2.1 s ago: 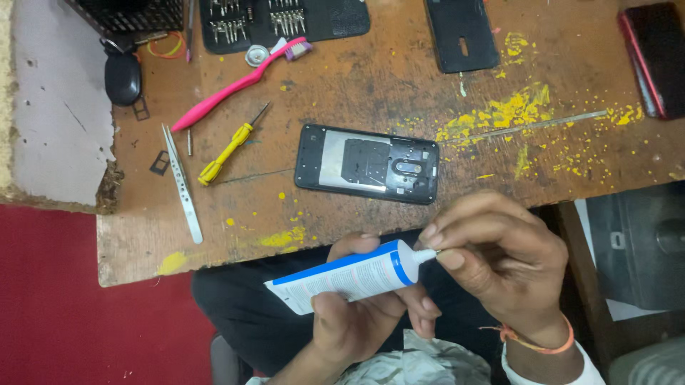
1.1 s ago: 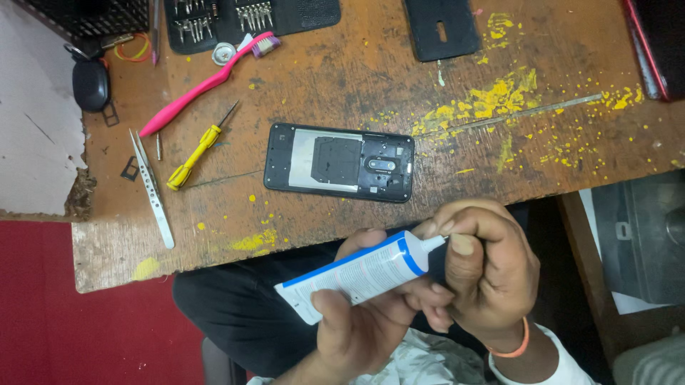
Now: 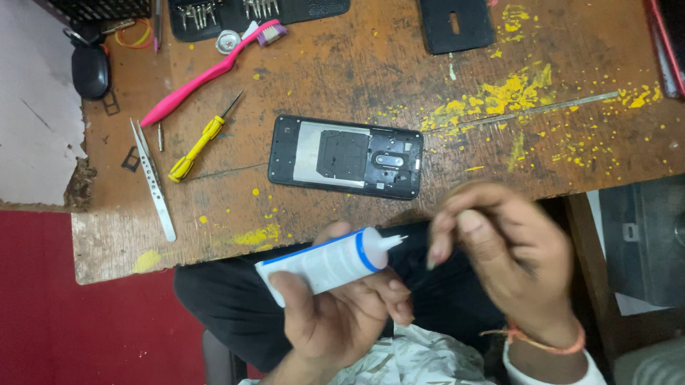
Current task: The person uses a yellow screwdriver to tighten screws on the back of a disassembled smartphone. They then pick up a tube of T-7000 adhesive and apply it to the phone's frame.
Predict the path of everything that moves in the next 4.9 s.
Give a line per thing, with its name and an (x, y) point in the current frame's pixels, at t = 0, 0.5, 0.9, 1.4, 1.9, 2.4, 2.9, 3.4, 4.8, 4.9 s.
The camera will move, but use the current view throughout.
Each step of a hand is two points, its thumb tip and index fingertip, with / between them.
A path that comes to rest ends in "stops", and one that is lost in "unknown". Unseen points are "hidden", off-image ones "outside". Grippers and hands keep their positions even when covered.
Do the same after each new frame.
white and blue adhesive tube: (326, 265) (267, 241) (301, 181) (289, 142) (318, 143) (325, 149) (337, 168) (329, 272) (332, 315) (337, 314)
black smartphone without back cover: (345, 157) (345, 157) (355, 137) (351, 150) (353, 156) (348, 167) stops
left hand: (274, 284)/(339, 226) (317, 245)/(285, 191) (349, 187)/(317, 144) (334, 140)/(312, 106) (354, 143)/(338, 127) (317, 153)/(341, 149) (318, 167)/(351, 168) (329, 278)/(347, 254) (343, 330)/(352, 309) (342, 330)/(353, 309)
right hand: (472, 213)/(457, 203) (446, 202)/(476, 127) (399, 191)/(437, 110) (394, 210)/(415, 148) (393, 213)/(412, 155) (412, 188)/(419, 111) (390, 185)/(400, 164) (405, 267)/(400, 255) (343, 311)/(354, 308) (335, 309)/(346, 307)

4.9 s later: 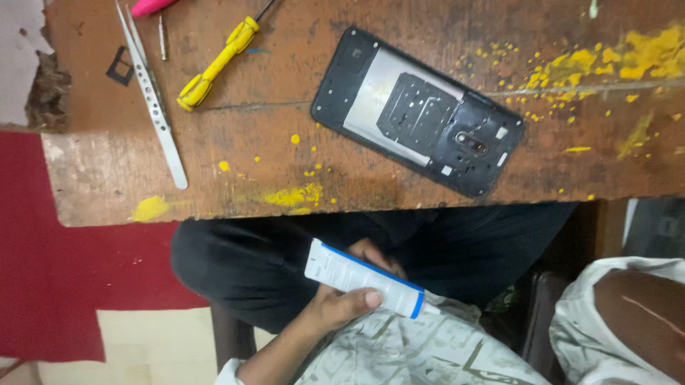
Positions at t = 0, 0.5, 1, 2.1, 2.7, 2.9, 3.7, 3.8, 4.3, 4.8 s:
white and blue adhesive tube: (365, 279) (362, 269) (367, 269) hidden (382, 269) (380, 274) (364, 96) (374, 97) (348, 63) (304, 75)
left hand: (373, 300)/(381, 274) (374, 290)/(381, 265) (379, 281)/(385, 265) unknown
right hand: (362, 272)/(372, 269) (377, 268)/(389, 271) (366, 251)/(356, 263) (376, 265)/(363, 263) (388, 285)/(426, 276) (395, 285)/(448, 256) (461, 200)/(523, 99) (460, 197)/(520, 100) (460, 197)/(518, 101) (457, 182)/(523, 97)

